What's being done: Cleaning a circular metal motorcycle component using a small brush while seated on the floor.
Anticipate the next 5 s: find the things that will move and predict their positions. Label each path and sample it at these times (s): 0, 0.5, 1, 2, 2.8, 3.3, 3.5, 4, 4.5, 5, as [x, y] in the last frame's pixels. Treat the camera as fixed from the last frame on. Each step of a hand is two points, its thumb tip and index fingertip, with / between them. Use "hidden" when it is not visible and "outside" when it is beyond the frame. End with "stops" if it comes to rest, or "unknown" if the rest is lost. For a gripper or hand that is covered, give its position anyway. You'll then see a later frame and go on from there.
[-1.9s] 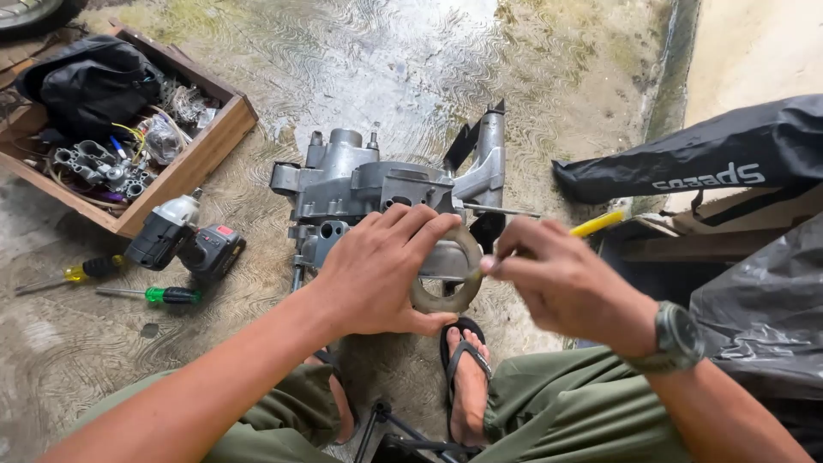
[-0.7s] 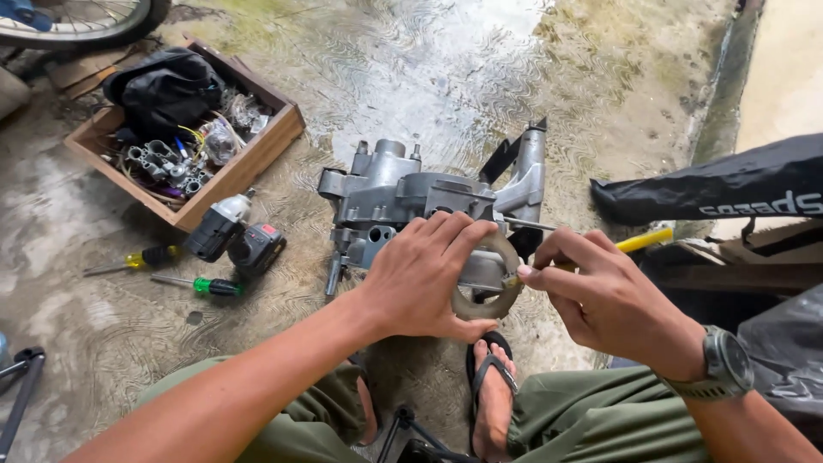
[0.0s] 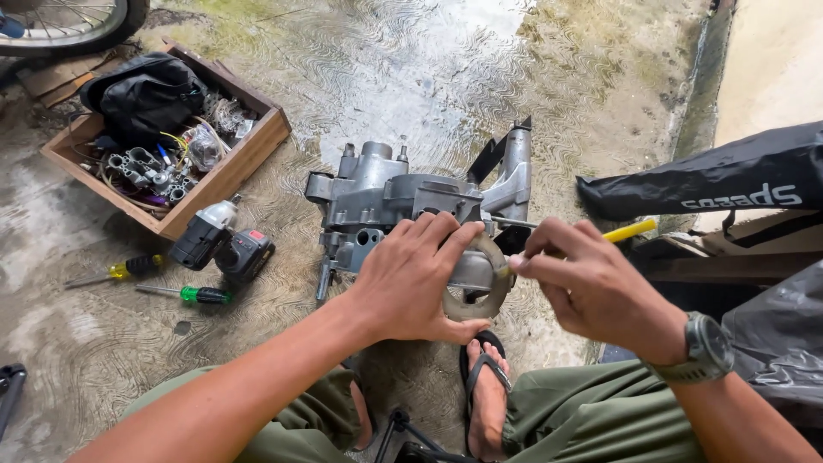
small yellow-handled brush: [579, 248] [585, 239] [577, 244] [569, 247] [569, 245] [580, 241] [583, 236] [585, 241] [582, 249] [625, 238]
right hand: [548, 273]/[515, 275] [556, 267]/[522, 266] [545, 271]/[515, 277] [545, 279]/[514, 281] [540, 274]/[510, 281] [548, 268]/[517, 273] [553, 264]/[523, 268] [559, 274]/[523, 273] [553, 272]/[525, 281] [585, 265]/[556, 258]

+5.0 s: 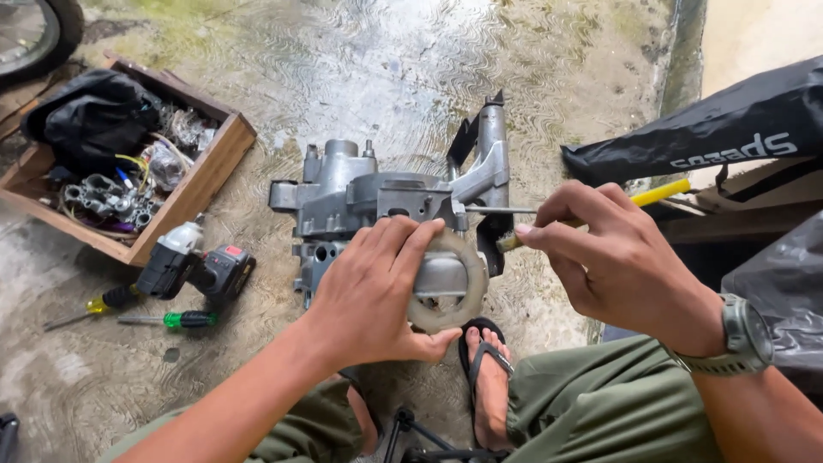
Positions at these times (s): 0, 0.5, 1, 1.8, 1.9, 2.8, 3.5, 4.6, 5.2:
flat metal ring: [444, 282] [445, 278] [418, 231] [405, 220] [407, 223] [406, 219] [400, 215] [391, 209] [388, 208]
small yellow-handled brush: [594, 213] [596, 221] [585, 237] [586, 257] [576, 261] [543, 267] [555, 255] [541, 251] [616, 223]
left hand: [454, 330]/[434, 217] [456, 330]/[438, 215] [432, 275]/[393, 167] [415, 259]/[380, 160] [418, 262]/[381, 160] [418, 255]/[384, 165] [408, 252]/[383, 166] [397, 242]/[379, 162] [389, 239]/[378, 162]
right hand: [555, 246]/[522, 243] [550, 247]/[525, 243] [536, 259]/[518, 245] [533, 254]/[509, 246] [525, 261]/[504, 255] [497, 283]/[483, 284] [514, 286]/[494, 286] [496, 286]/[469, 285] [559, 246]/[530, 240]

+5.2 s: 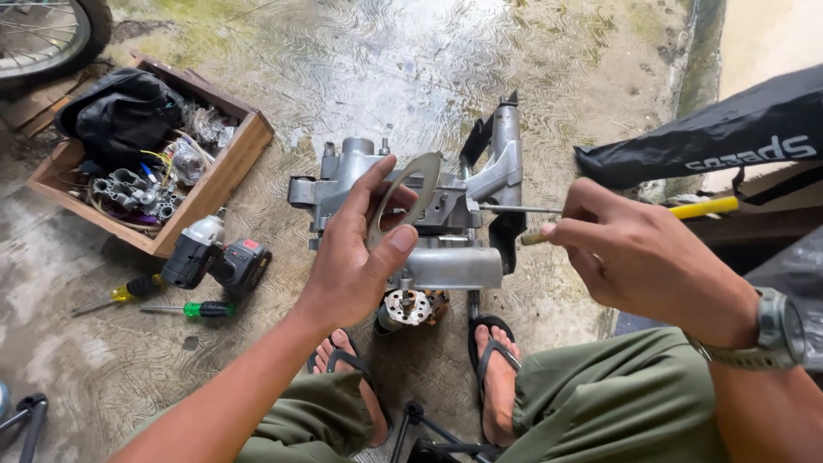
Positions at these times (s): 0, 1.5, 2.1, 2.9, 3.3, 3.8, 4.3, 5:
flat metal ring: [404, 206] [415, 204] [425, 221] [445, 264] stops
small yellow-handled brush: [628, 221] [560, 219] [575, 207] [588, 222] [556, 260] [563, 267] [567, 268] [548, 277]
left hand: [405, 235]/[393, 162] [422, 236]/[399, 158] [441, 264]/[400, 161] [463, 317]/[439, 200] [452, 315]/[443, 207] stops
right hand: [571, 243]/[542, 238] [499, 235]/[487, 236] [519, 216]/[500, 211] [552, 232]/[538, 220] [515, 287]/[497, 285] [511, 278]/[493, 283] [514, 275]/[500, 277] [493, 287]/[486, 293]

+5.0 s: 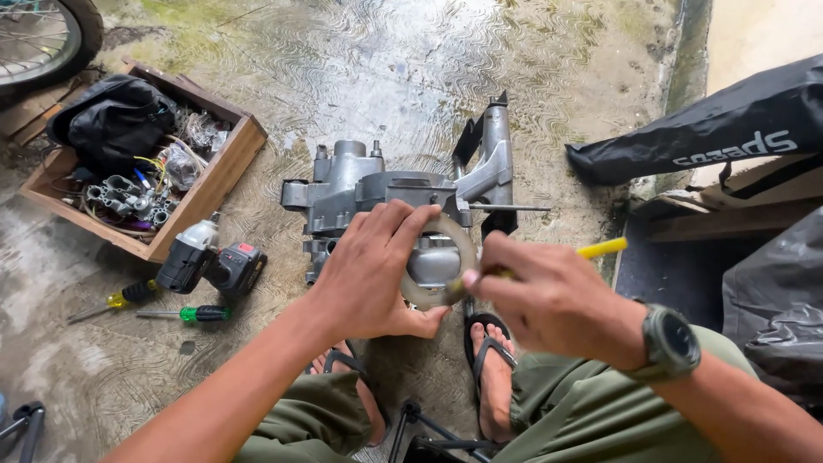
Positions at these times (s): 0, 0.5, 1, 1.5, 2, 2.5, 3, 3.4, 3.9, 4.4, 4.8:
small yellow-handled brush: [536, 268] [527, 271] [527, 268] [536, 253] [538, 242] [547, 234] [531, 250] [544, 240] [541, 238] [524, 252] [541, 233]
right hand: [483, 278]/[476, 284] [475, 310]/[466, 300] [483, 292]/[474, 299] [494, 269]/[481, 282] [507, 269]/[484, 278] [521, 264]/[493, 270] [494, 277]/[481, 290] [516, 267]/[492, 276] [506, 263]/[487, 275] [489, 286]/[470, 293] [516, 265]/[493, 272]

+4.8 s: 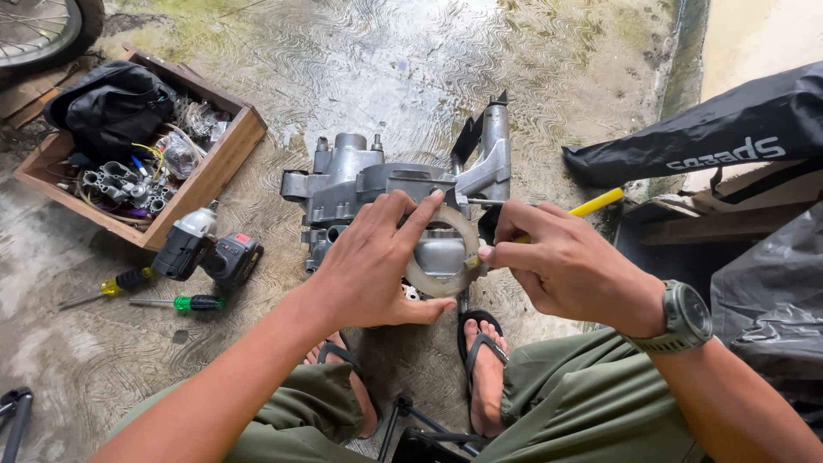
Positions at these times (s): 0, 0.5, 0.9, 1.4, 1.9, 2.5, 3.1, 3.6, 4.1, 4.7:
small yellow-handled brush: [544, 228] [537, 241] [547, 231] [530, 246] [525, 248] [545, 233] [546, 227] [530, 242] stops
left hand: [447, 300]/[435, 190] [447, 300]/[437, 190] [449, 299]/[435, 190] [444, 302]/[433, 191] [443, 298]/[430, 190] [452, 302]/[436, 183] [458, 300]/[443, 185] [460, 301]/[445, 182] [456, 296]/[446, 184] [462, 290]/[438, 182]
right hand: [518, 258]/[495, 265] [502, 278]/[480, 279] [517, 252]/[494, 267] [500, 284]/[481, 291] [495, 286]/[470, 288] [517, 271]/[492, 273] [521, 258]/[498, 269] [503, 279]/[481, 283] [498, 276]/[479, 287] [498, 270]/[478, 278]

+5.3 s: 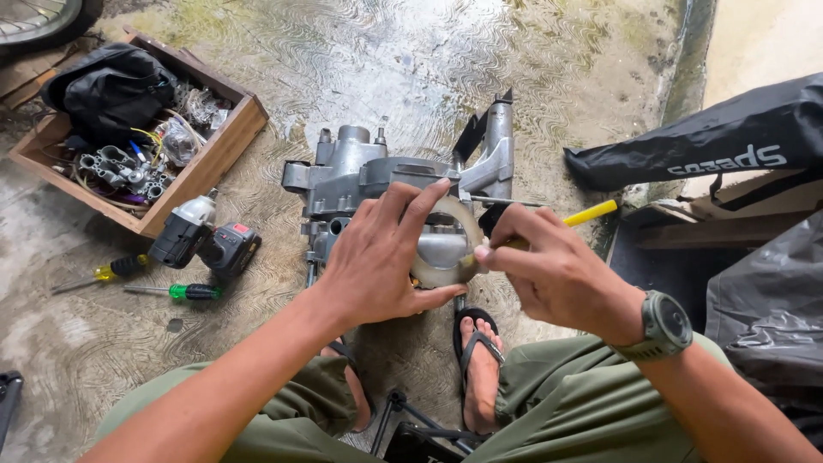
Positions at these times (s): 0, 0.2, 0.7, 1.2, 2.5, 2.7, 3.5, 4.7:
small yellow-handled brush: [539, 233] [525, 244] [521, 248] [525, 249] [575, 254] [576, 261] [556, 247] [554, 245]
left hand: [458, 285]/[441, 177] [461, 283]/[440, 177] [459, 280]/[437, 178] [463, 283]/[438, 177] [450, 274]/[424, 175] [454, 279]/[423, 174] [461, 286]/[428, 166] [459, 296]/[440, 184]
right hand: [507, 262]/[483, 265] [492, 266]/[473, 279] [487, 279]/[464, 284] [488, 286]/[465, 279] [536, 209]/[531, 199] [536, 209]/[533, 198] [514, 251]/[509, 232] [518, 270]/[491, 251]

